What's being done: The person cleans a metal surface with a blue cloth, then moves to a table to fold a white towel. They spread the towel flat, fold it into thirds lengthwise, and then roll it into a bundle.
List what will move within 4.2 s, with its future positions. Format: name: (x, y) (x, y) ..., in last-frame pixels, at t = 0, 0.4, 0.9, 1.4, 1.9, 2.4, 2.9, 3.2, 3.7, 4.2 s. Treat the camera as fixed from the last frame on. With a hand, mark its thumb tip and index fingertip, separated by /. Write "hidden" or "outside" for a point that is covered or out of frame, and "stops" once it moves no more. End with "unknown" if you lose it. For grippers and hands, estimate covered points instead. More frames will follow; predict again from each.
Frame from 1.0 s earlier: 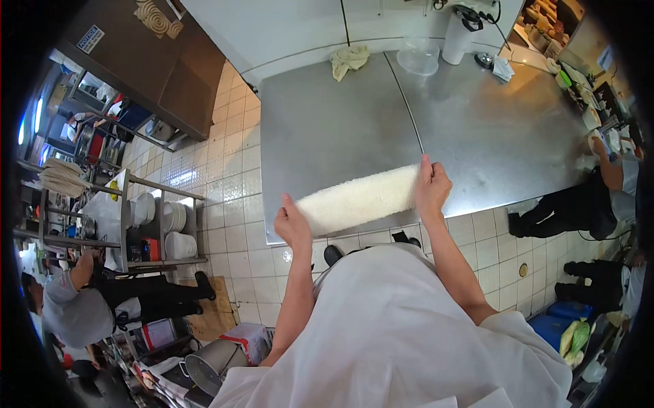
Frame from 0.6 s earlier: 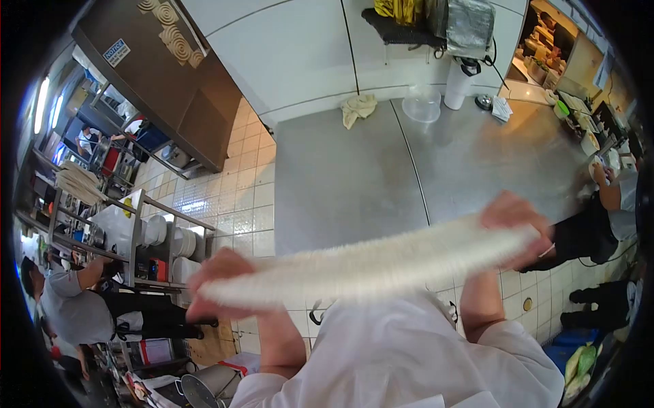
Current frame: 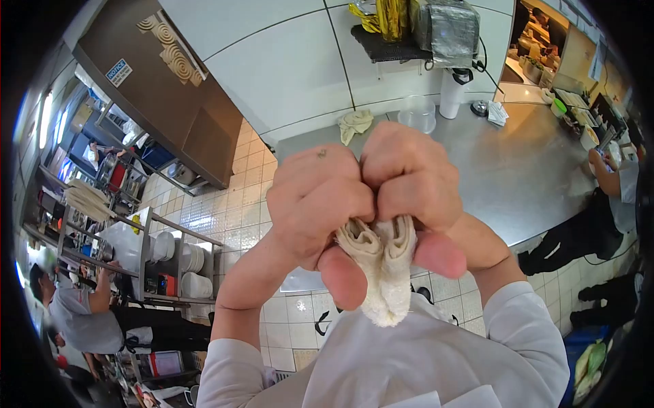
folded white towel: (382, 273) (402, 232) (397, 200) (396, 211) (373, 243) (375, 252) (364, 247) (335, 248) (307, 257) (270, 320)
left hand: (381, 273)/(363, 202) (400, 254)/(396, 171) (398, 167)/(372, 175) (412, 160)/(380, 173) (355, 213)/(358, 226) (371, 262)/(370, 238) (348, 244)/(374, 243) (324, 232)/(341, 237) (285, 241)/(309, 240) (265, 318)/(259, 310)
right hand: (403, 275)/(370, 201) (450, 181)/(398, 90) (415, 239)/(418, 205) (408, 247)/(402, 219) (391, 223)/(385, 230) (383, 235)/(384, 242) (356, 266)/(359, 247) (346, 243)/(345, 226) (310, 247)/(315, 228) (275, 338)/(273, 302)

